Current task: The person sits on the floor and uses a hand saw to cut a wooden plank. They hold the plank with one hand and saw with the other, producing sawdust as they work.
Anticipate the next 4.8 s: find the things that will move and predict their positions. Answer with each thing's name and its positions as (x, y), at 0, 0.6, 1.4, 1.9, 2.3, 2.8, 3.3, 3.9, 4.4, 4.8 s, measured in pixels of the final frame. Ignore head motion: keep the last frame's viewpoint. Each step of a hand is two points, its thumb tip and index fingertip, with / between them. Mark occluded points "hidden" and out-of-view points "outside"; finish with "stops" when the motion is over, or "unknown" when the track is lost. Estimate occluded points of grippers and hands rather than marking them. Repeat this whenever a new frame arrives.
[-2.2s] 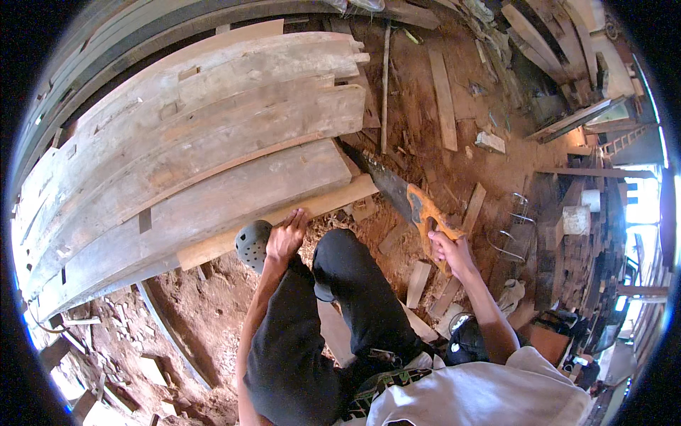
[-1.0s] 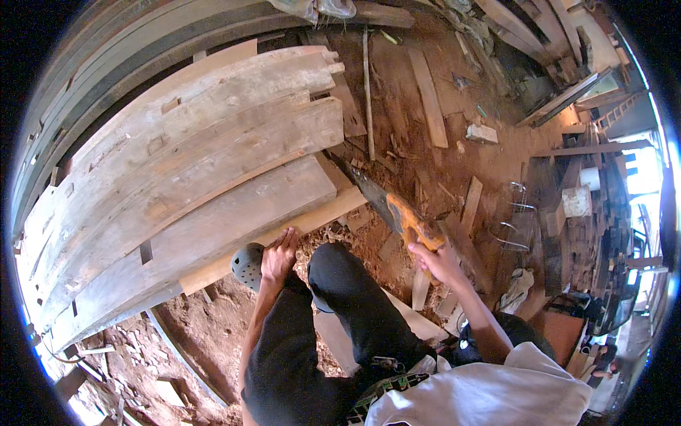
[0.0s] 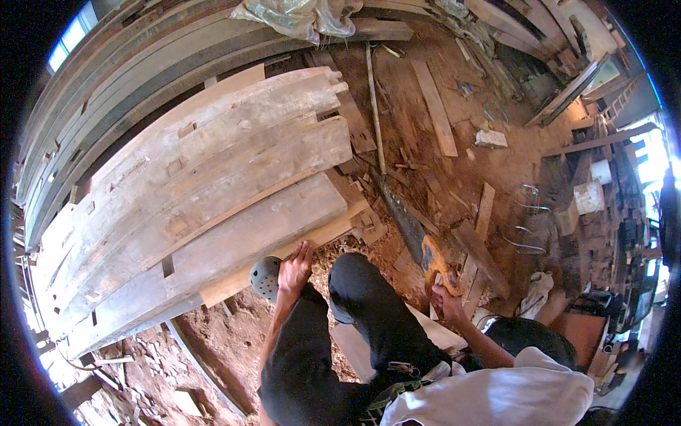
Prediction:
hand saw with orange handle: (421, 243) (402, 264) (409, 271) (400, 262) (404, 263) (432, 262) (416, 282) (418, 277) (404, 276) (414, 271)
light tan wooden plank: (289, 251) (287, 253) (293, 250) (293, 249) (296, 248) (283, 249) (284, 251) (236, 288) (168, 366) (179, 333)
left hand: (305, 262)/(307, 247) (318, 268)/(315, 248) (314, 260)/(314, 248) (306, 258)/(306, 249) (218, 344)/(219, 340) (213, 305)/(221, 302) (215, 315)/(218, 313) (169, 347)/(168, 338) (134, 371)/(130, 375) (184, 268)/(175, 257)
right hand: (433, 287)/(434, 286) (412, 298)/(414, 299) (416, 315)/(422, 304) (406, 304)/(411, 292) (412, 302)/(415, 301) (435, 295)/(437, 298) (417, 310)/(414, 307) (419, 303)/(415, 303) (405, 299)/(408, 296) (414, 305)/(417, 299)

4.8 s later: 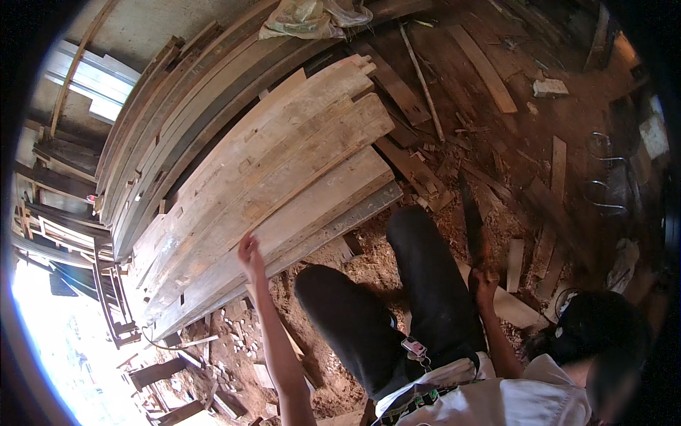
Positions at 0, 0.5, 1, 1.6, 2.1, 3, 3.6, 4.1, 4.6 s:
hand saw with orange handle: (477, 234) (498, 182) (501, 172) (494, 178) (497, 182) (488, 185) (475, 195) (464, 212) (456, 221)
long narrow wooden strip: (285, 203) (300, 187) (300, 187) (331, 198) (337, 230) (329, 232) (333, 225) stops
left hand: (254, 241)/(247, 234) (296, 204)/(295, 192) (290, 200)/(291, 191) (322, 209)/(323, 202) (336, 230)/(342, 218) (331, 232)/(331, 224) (336, 225)/(338, 220) (329, 228)/(333, 223) (328, 229)/(333, 219)
right hand: (477, 270)/(483, 265) (497, 219)/(498, 228) (494, 202)/(496, 209) (480, 204)/(486, 210) (481, 209)/(487, 207) (473, 215)/(479, 220) (464, 227)/(469, 231) (461, 247)/(467, 246) (455, 265)/(457, 269)

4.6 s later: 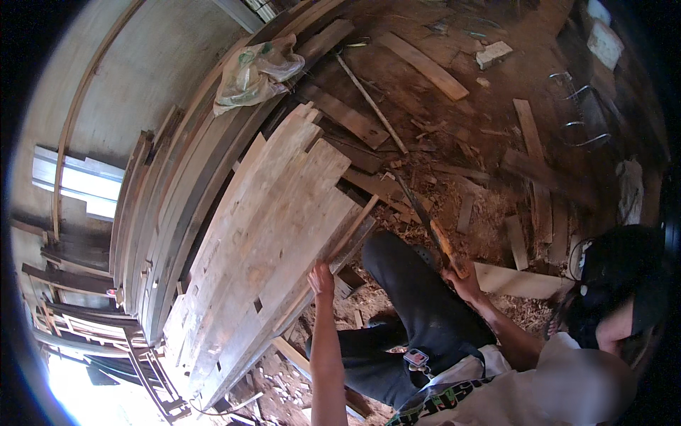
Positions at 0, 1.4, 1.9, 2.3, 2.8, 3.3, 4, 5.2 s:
hand saw with orange handle: (432, 228) (444, 230) (447, 230) (444, 231) (441, 235) (429, 229) (427, 235) (428, 250)
left hand: (324, 271)/(325, 261) (383, 320)/(380, 313) (383, 317)/(383, 312) (388, 318)/(386, 314) (387, 322)/(389, 314) (386, 322)/(389, 314) (390, 323)/(393, 314) (390, 319)/(388, 317)
right hand: (444, 268)/(448, 271) (454, 264)/(456, 265) (456, 268)/(456, 268) (453, 269)/(454, 268) (451, 270)/(461, 259) (449, 271)/(453, 271) (447, 277)/(453, 277) (433, 277)/(437, 269)

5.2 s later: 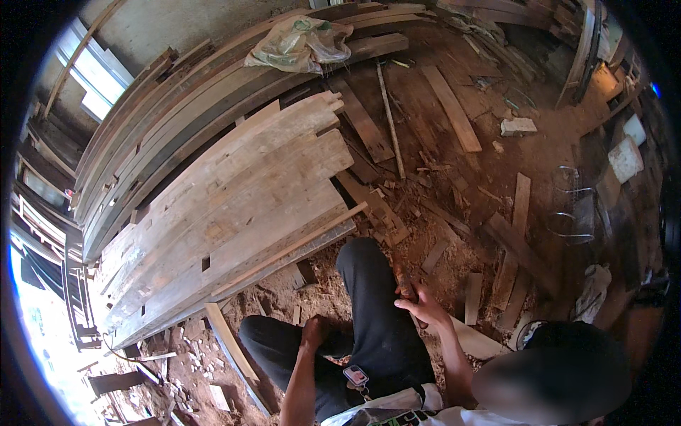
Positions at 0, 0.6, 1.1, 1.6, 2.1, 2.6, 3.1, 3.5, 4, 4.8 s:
hand saw with orange handle: (399, 272) (379, 226) (374, 191) (382, 213) (382, 222) (384, 214) (383, 212) (387, 219) stops
left hand: (331, 326)/(329, 324) (329, 326)/(329, 323) (333, 313)/(336, 309) (341, 311)/(343, 306) (345, 318)/(344, 311) (345, 322)/(344, 317) (345, 325)/(346, 320) (308, 295)/(311, 290) (298, 241)/(300, 237) (328, 262)/(328, 263)
right hand: (396, 299)/(401, 293) (367, 240)/(382, 247) (371, 198)/(380, 208) (379, 227)/(387, 227) (380, 240)/(391, 240) (382, 228)/(385, 232) (381, 229)/(386, 235) (382, 230)/(385, 234) (393, 216)/(394, 214) (392, 221)/(392, 228)

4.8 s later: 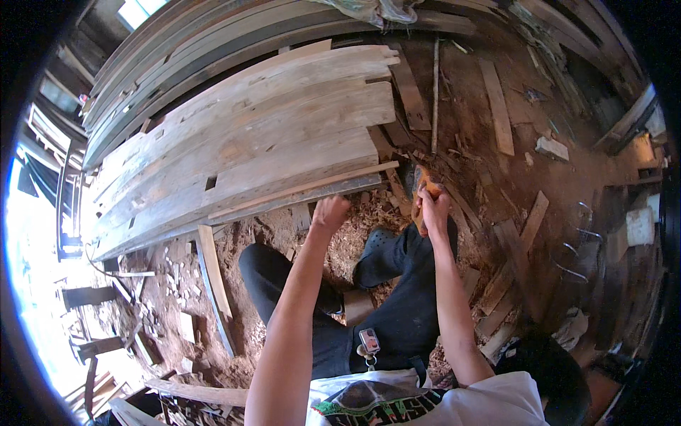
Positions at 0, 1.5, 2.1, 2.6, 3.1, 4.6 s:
hand saw with orange handle: (420, 183) (421, 182) (411, 140) (398, 130) (413, 129) (417, 160)
left hand: (341, 211)/(341, 212) (344, 189)/(344, 177) (346, 182)/(346, 174) (360, 246)/(353, 228) (361, 342)/(376, 333) (367, 254)/(371, 247)
right hand: (421, 188)/(419, 195) (418, 193)/(420, 198) (404, 137)/(408, 146) (387, 138)/(396, 139) (403, 138)/(410, 141) (412, 167)/(420, 173)

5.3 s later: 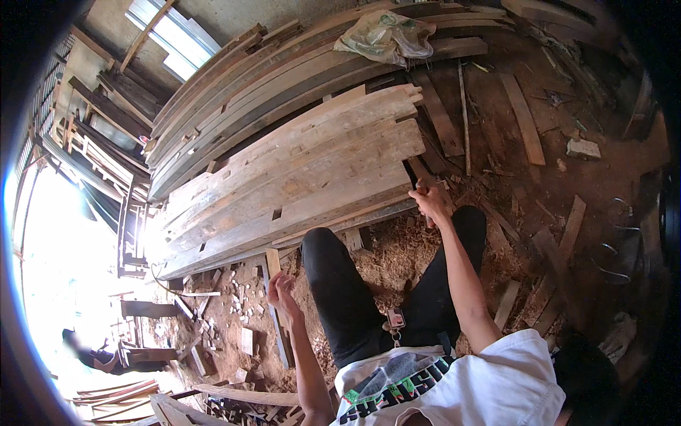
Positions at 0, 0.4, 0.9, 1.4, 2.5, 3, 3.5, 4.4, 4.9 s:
hand saw with orange handle: (421, 187) (422, 186) (432, 188) (424, 187) (441, 178) (424, 182) (422, 185) (423, 190) (414, 182)
left hand: (279, 278)/(282, 273) (275, 265)/(278, 259) (235, 212)/(241, 205) (286, 256)/(292, 253) (335, 229)/(337, 225) (337, 234)/(339, 225) (336, 233)/(338, 223) (341, 241)/(340, 226) (339, 242)/(339, 226)
right hand: (411, 192)/(417, 199) (413, 196)/(421, 200) (421, 197)/(429, 198) (416, 199)/(425, 199) (443, 179)/(449, 187) (435, 193)/(442, 201) (436, 201)/(441, 205) (435, 202)/(438, 211) (420, 200)/(425, 207)

